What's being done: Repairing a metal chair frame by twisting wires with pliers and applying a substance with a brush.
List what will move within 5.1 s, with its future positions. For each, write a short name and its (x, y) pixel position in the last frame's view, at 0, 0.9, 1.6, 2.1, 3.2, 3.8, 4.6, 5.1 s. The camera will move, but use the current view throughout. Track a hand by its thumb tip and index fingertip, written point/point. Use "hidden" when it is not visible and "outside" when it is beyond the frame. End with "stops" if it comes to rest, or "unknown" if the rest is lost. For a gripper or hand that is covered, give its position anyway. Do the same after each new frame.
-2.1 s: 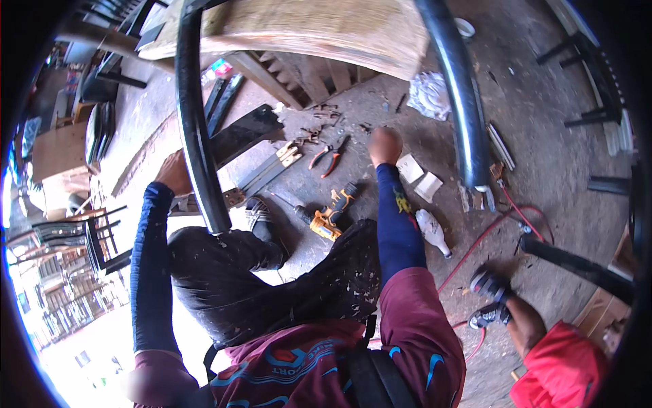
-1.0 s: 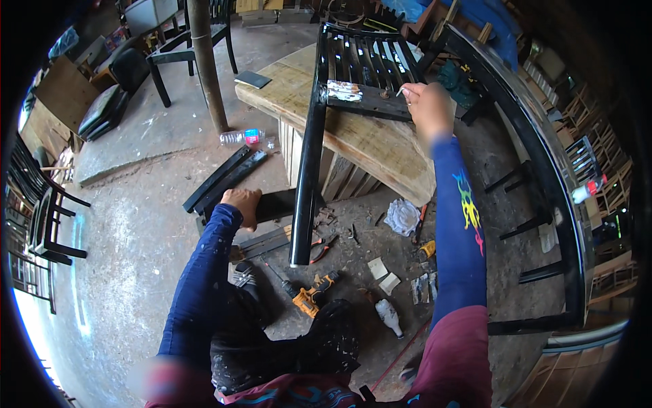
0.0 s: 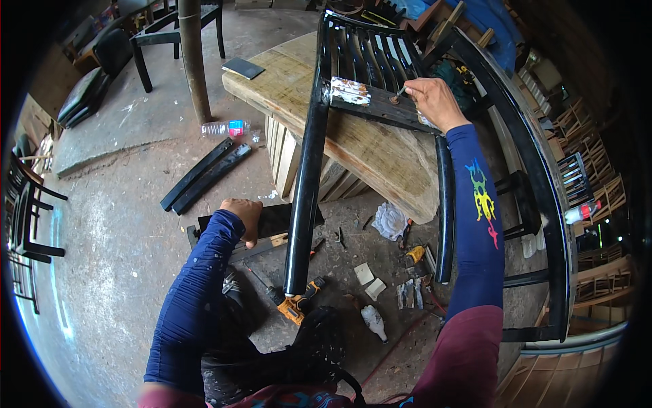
black U-shaped seat frame: (269, 222) (264, 232) (254, 236) (225, 250) (188, 305) (141, 266) (170, 259) (194, 193)
left hand: (250, 246)/(252, 215) (249, 248)/(253, 217) (240, 240)/(250, 210) (216, 239)/(236, 202) (146, 240)/(161, 193) (124, 224)/(125, 175) (187, 266)/(178, 241) (188, 188)/(180, 172)
right hand: (409, 87)/(408, 82) (404, 88)/(405, 88) (450, 93)/(450, 85) (274, 222)/(260, 195) (327, 305)/(325, 297) (363, 324)/(363, 317) (376, 370)/(376, 367) (448, 313)/(450, 304)

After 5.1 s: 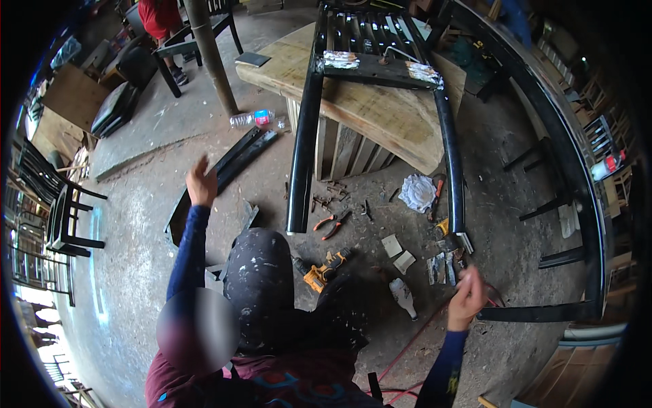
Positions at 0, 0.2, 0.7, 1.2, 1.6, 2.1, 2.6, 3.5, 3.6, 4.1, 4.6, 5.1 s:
L-shaped metal hex key: (392, 50) (392, 50) (389, 57) (401, 70) (399, 74) (393, 71) (387, 65) (377, 57) (383, 60) (389, 52) (375, 58) (388, 42)
black slatted chair back with legs: (379, 69) (379, 69) (379, 71) (388, 75) (386, 78) (381, 74) (393, 81) (374, 75) (379, 77) (369, 72) stops
left hand: (214, 166)/(206, 152) (306, 59)/(306, 33) (366, 85)/(363, 66) (370, 83)/(375, 65) (370, 84)/(375, 65) (368, 80)/(369, 63) (393, 58)/(393, 55) (373, 54)/(367, 44) (382, 61)/(373, 53) (392, 37)/(382, 42) (363, 84)/(354, 69) (363, 82)/(359, 67)
right hand: (469, 275)/(471, 266) (459, 116)/(458, 103) (394, 58)/(399, 62) (397, 57)/(407, 59) (416, 66)/(402, 57) (404, 63)/(407, 62) (449, 102)/(456, 110) (439, 100)/(441, 109) (439, 103)/(448, 105) (411, 51)/(414, 47) (382, 61)/(404, 63) (392, 47)/(406, 58)

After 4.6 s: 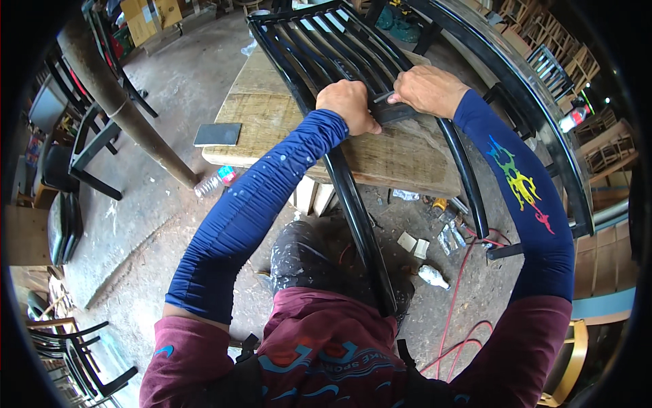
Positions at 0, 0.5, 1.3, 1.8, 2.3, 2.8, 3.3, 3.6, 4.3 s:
L-shaped metal hex key: (383, 97) (386, 69) (420, 84) (421, 108) (417, 80) (398, 94) (400, 88) (407, 86) hidden
black slatted chair back with legs: (377, 108) (382, 113) (385, 108) (385, 108) (385, 108) (389, 105) (386, 107) (383, 110) (393, 113)
left hand: (378, 132)/(355, 110) (377, 129)/(360, 107) (393, 121)/(388, 97) (402, 132)/(402, 126) (398, 141)/(396, 122) (381, 125)/(371, 109) (384, 118)/(378, 107) (405, 94)/(399, 88) (400, 85)/(402, 90)
right hand: (392, 100)/(411, 94) (391, 74)/(405, 82) (415, 86)/(410, 92) (419, 110)/(410, 116) (424, 80)/(423, 82) (412, 91)/(412, 88) (412, 86)/(412, 84) (405, 75)/(405, 73) (411, 72)/(417, 75)

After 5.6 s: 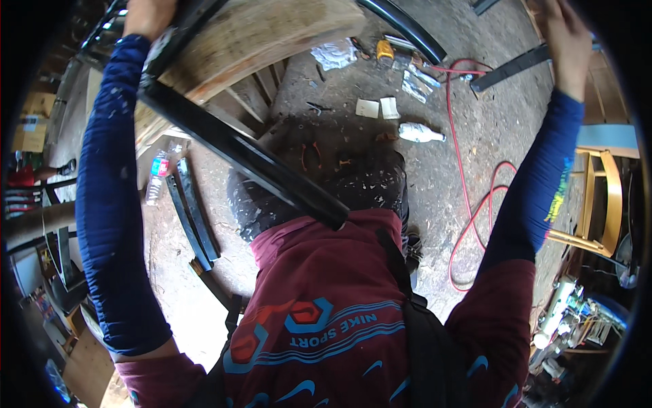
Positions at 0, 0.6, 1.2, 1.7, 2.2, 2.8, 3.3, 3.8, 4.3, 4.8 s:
orange and black pliers: (311, 152) (301, 149) (333, 82) outside outside outside outside outside outside outside
black slatted chair back with legs: (194, 26) (181, 29) outside outside outside outside outside outside (190, 12) (169, 22)
right hand: (551, 17)/(548, 21) (303, 151)/(321, 140) (335, 102)/(322, 73) unknown

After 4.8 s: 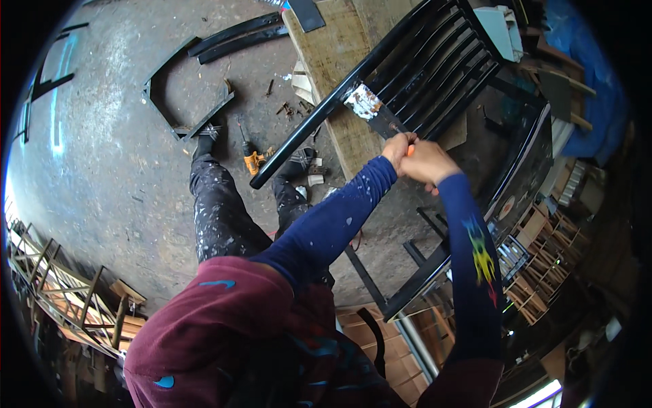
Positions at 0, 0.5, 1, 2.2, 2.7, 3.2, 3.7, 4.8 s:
orange and black pliers: (411, 149) (429, 177) (437, 183) (447, 190) (437, 178) (438, 169) (437, 167) (436, 180)
left hand: (416, 139)/(420, 146) (433, 149)/(438, 163) (441, 167)/(442, 173) (451, 151)/(453, 189) (449, 162)/(453, 166) (456, 157)/(464, 159) (437, 150)/(453, 147) (433, 188)/(453, 180)
right hand: (411, 169)/(421, 159) (428, 193)/(436, 185) (425, 194)/(435, 182) (433, 182)/(430, 182) (439, 196)/(444, 161) (457, 193)/(463, 156) (457, 186)/(461, 161) (447, 185)/(453, 172)

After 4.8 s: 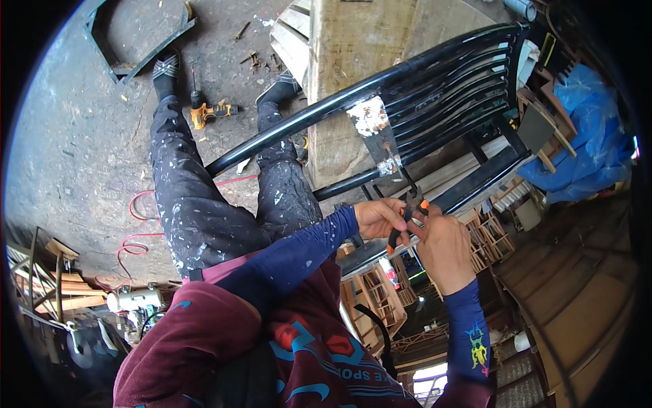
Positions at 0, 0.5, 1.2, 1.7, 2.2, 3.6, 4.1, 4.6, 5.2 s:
L-shaped metal hex key: (404, 173) (395, 167) (388, 160) (393, 162) (396, 158) hidden hidden (391, 158) (386, 154)
orange and black pliers: (407, 214) (402, 207) (399, 197) (408, 193) (411, 189) (422, 204) (396, 206) (371, 205) (363, 193)
left hand: (403, 221)/(424, 214) (401, 210)/(420, 205) (410, 193)/(420, 194) (419, 192)/(430, 188) (413, 187)/(438, 187) (422, 180)/(427, 190) (396, 182)/(389, 185) (353, 190)/(340, 180) (349, 182)/(333, 172)
right hand: (419, 230)/(429, 215) (418, 210)/(424, 203) (397, 239)/(421, 201) (424, 222)/(434, 188) (426, 227)/(439, 188) (415, 219)/(419, 213) (410, 217)/(413, 217) (409, 214)/(402, 217) (401, 202)/(392, 202)

